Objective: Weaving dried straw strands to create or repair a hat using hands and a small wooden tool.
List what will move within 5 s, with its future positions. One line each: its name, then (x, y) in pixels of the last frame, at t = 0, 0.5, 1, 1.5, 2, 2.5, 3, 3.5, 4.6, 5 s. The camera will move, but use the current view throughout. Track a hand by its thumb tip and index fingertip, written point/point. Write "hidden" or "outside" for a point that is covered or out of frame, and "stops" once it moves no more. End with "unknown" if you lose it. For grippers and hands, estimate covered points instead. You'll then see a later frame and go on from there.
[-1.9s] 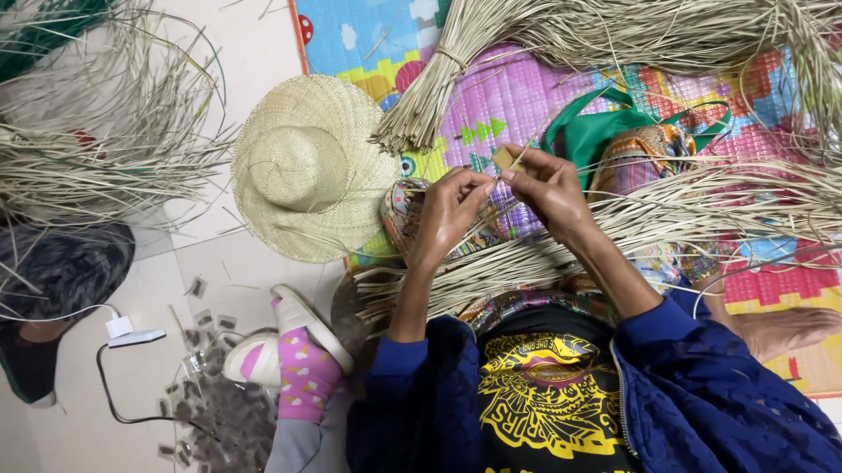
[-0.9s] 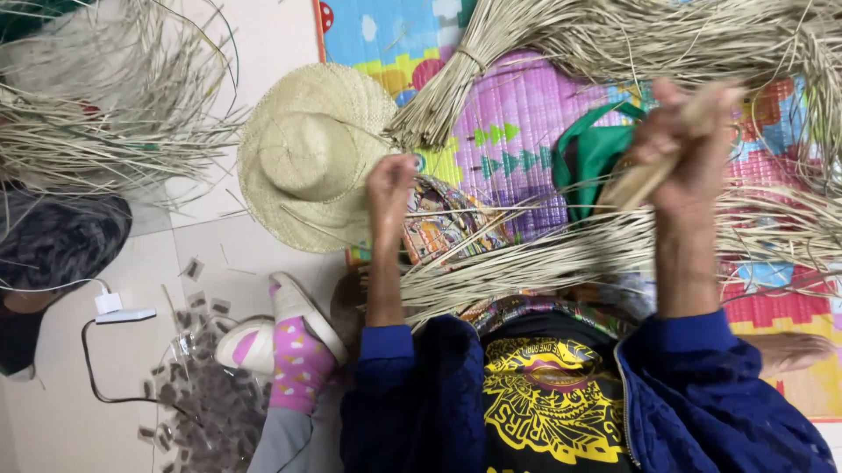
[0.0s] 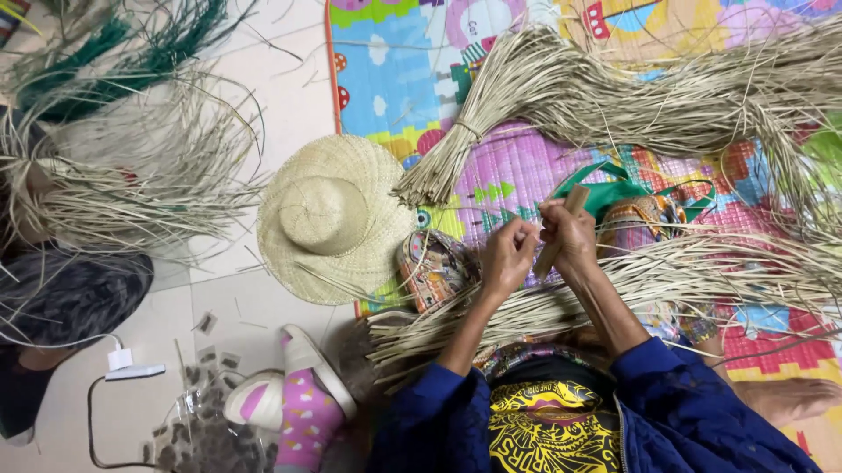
flat wooden tool: (560, 230) (596, 193) (738, 193) (531, 226) (546, 227) (572, 237) (713, 216) (492, 253) (548, 250) (527, 260)
single straw strand: (537, 221) (558, 221) (596, 243) (545, 215) (562, 221) (545, 233) (518, 210) (521, 231) (492, 221) (497, 233)
left hand: (529, 233)/(533, 233) (540, 258)/(539, 262) (509, 293)/(507, 292) (518, 246)/(521, 244) (534, 237)/(537, 239) (523, 232)/(523, 232) (354, 239)/(355, 238) (483, 260)/(488, 258) (455, 227)/(458, 214) (491, 245)/(486, 234)
right hand: (541, 206)/(547, 204) (589, 167)/(594, 168) (760, 143)/(762, 146) (529, 235)/(525, 217) (544, 244)/(546, 215) (570, 227)/(558, 208) (731, 198)/(697, 165) (493, 261)/(486, 248) (544, 207)/(526, 217) (519, 220)/(507, 224)

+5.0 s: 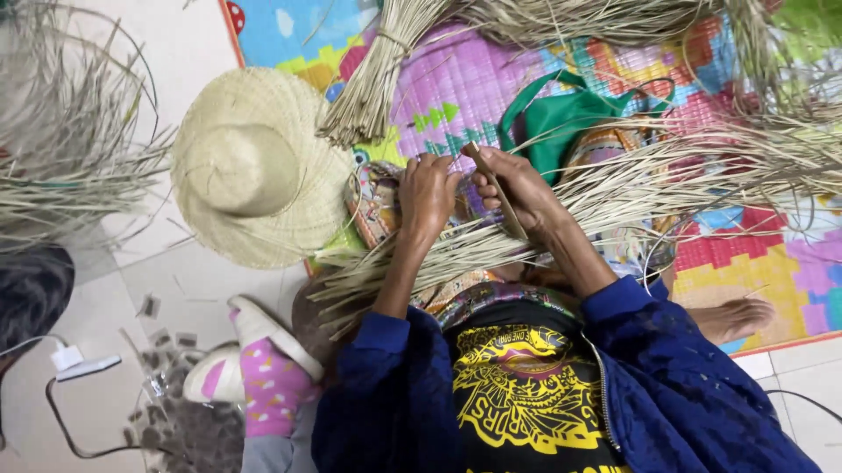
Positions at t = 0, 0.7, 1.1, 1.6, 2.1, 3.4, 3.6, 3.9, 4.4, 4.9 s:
flat wooden tool: (497, 192) (500, 189) (504, 191) (503, 194) (508, 136) (534, 111) (583, 81) (654, 84) (478, 172) (522, 126)
single straw strand: (463, 164) (476, 143) (471, 146) (470, 159) (487, 167) (504, 155) (509, 149) (487, 166) (447, 147) (489, 169)
left hand: (458, 177)/(452, 166) (468, 147)/(469, 144) (465, 155)/(469, 148) (460, 159)/(463, 157) (459, 174)/(465, 175) (478, 152)/(483, 153) (443, 181)/(449, 181) (343, 212)/(348, 208) (441, 162)/(443, 158) (458, 181)/(459, 175)
right hand: (485, 148)/(473, 154) (495, 147)/(470, 132) (498, 150)/(478, 131) (493, 154)/(476, 143) (497, 142)/(504, 123) (528, 109)/(532, 90) (575, 75)/(581, 64) (649, 54)/(647, 66) (458, 157)/(460, 121) (517, 103)/(520, 73)

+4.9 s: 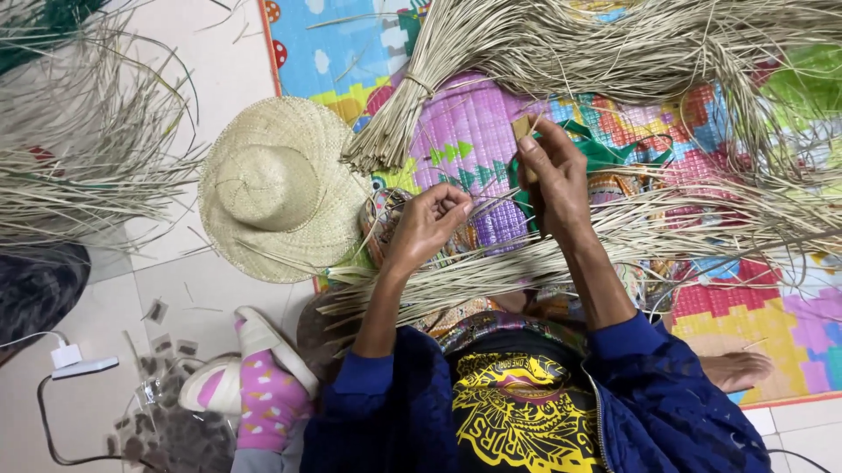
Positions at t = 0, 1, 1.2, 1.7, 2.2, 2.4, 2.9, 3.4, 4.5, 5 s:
flat wooden tool: (529, 164) (534, 201) (517, 227) (505, 211) (523, 208) (564, 199) (620, 190) (657, 186) (554, 196) (635, 184)
single straw strand: (497, 200) (481, 166) (489, 200) (481, 199) (492, 183) (470, 175) (455, 192) (454, 186) (474, 159) (459, 171)
left hand: (469, 209)/(470, 204) (444, 177)/(452, 169) (482, 208)/(483, 201) (473, 202)/(474, 212) (451, 185)/(450, 196) (389, 178)/(391, 183) (283, 226)/(282, 229) (274, 212)/(264, 208) (414, 165)/(414, 168) (294, 188)/(285, 168)
right hand: (525, 143)/(528, 120) (534, 158)/(510, 160) (504, 190)/(494, 187) (492, 204)/(498, 188) (518, 183)/(511, 160) (571, 166)/(551, 141) (653, 155)/(615, 130) (695, 156)/(662, 126) (564, 158)/(537, 143) (663, 138)/(646, 131)

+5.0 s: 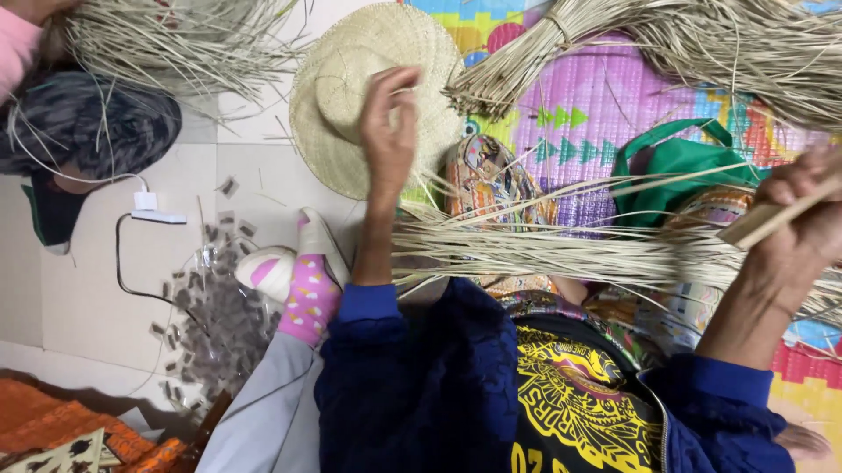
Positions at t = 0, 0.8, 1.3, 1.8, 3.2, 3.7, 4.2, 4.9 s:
flat wooden tool: (787, 210) (691, 198) (602, 216) (621, 203) (599, 140) (581, 130) (776, 146) (606, 114)
single straw strand: (592, 131) (379, 138) (517, 101) (593, 160) (548, 157) (562, 173) (502, 166) (586, 125)
left hand: (413, 95)/(414, 70) (300, 95)/(301, 91) (515, 140)/(547, 135) (576, 150)/(598, 116) (526, 171)/(529, 165) (561, 187)/(550, 210) unknown
right hand: outside/(835, 151) (744, 152)/(700, 147) (603, 170)/(565, 179) (600, 174)/(603, 174) (537, 162)/(545, 168) (568, 137)/(575, 143) (789, 115)/(773, 149) (591, 115)/(612, 122)

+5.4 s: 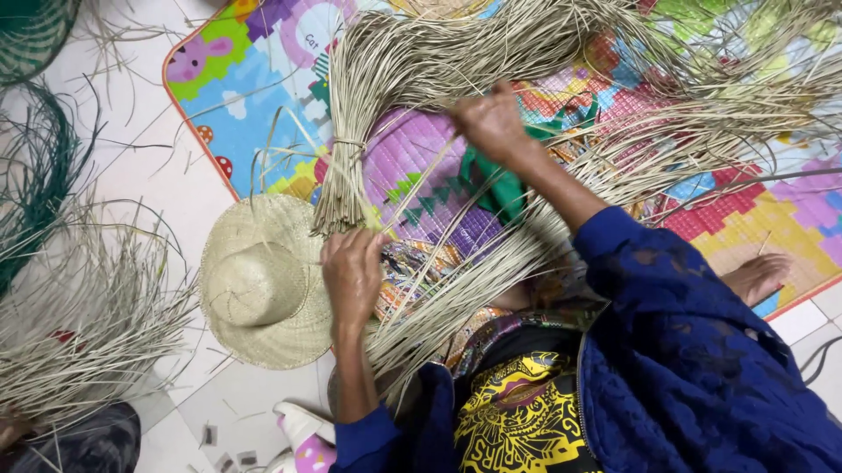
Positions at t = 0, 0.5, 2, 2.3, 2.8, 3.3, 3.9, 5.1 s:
flat wooden tool: (471, 116) (563, 56) (527, 119) (487, 186) (510, 254) (472, 225) (455, 235) (404, 151)
single straw strand: (418, 184) (393, 193) hidden hidden hidden hidden hidden hidden
loose bunch of straw strands: (553, 230) (553, 230) (553, 230) (553, 230) (528, 272) (523, 256) stops
tied bundle of straw: (467, 59) (467, 59) (467, 59) (467, 59) (467, 59) (467, 59) (416, 87) (421, 95)
left hand: (379, 239)/(384, 241) (218, 313)/(216, 314) (353, 391)/(354, 381) (373, 295)/(359, 286) (457, 318)/(452, 333) (385, 238)/(384, 234) (362, 189)/(325, 177) (354, 197)/(345, 184)
right hand: (497, 80)/(495, 103) (549, 63)/(539, 54) (532, 126)/(511, 106) (462, 200)/(462, 204) (516, 277)/(511, 264) (457, 227)/(454, 229) (453, 235)/(434, 225) (380, 149)/(376, 144)

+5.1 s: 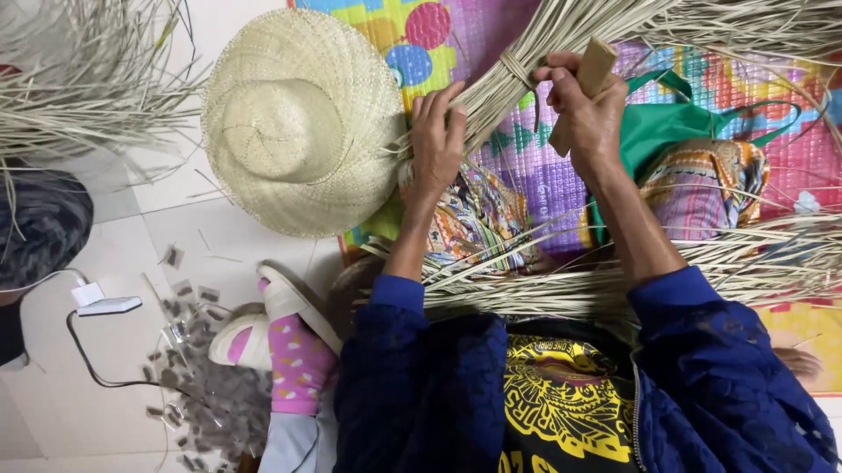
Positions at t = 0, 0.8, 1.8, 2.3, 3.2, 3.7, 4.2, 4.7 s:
flat wooden tool: (581, 95) (603, 102) (611, 85) (604, 77) (606, 80) (606, 82) (608, 86) (617, 92)
tied bundle of straw: (631, 16) (630, 27) (671, 20) (684, 16) (678, 18) (684, 28) (688, 23) (682, 17)
left hand: (465, 107)/(460, 81) (465, 112)/(474, 91) (472, 111)/(485, 97) (471, 112)/(484, 97) (484, 130)/(482, 117) (476, 118)/(480, 111) (492, 124)/(502, 113) (525, 118)/(517, 110)
right hand: (552, 72)/(550, 62) (565, 73)/(564, 59) (564, 70)/(569, 70) (554, 75)/(565, 75) (555, 72)/(555, 66) (561, 72)/(561, 73) (557, 76)/(557, 68) (567, 79)/(566, 71)

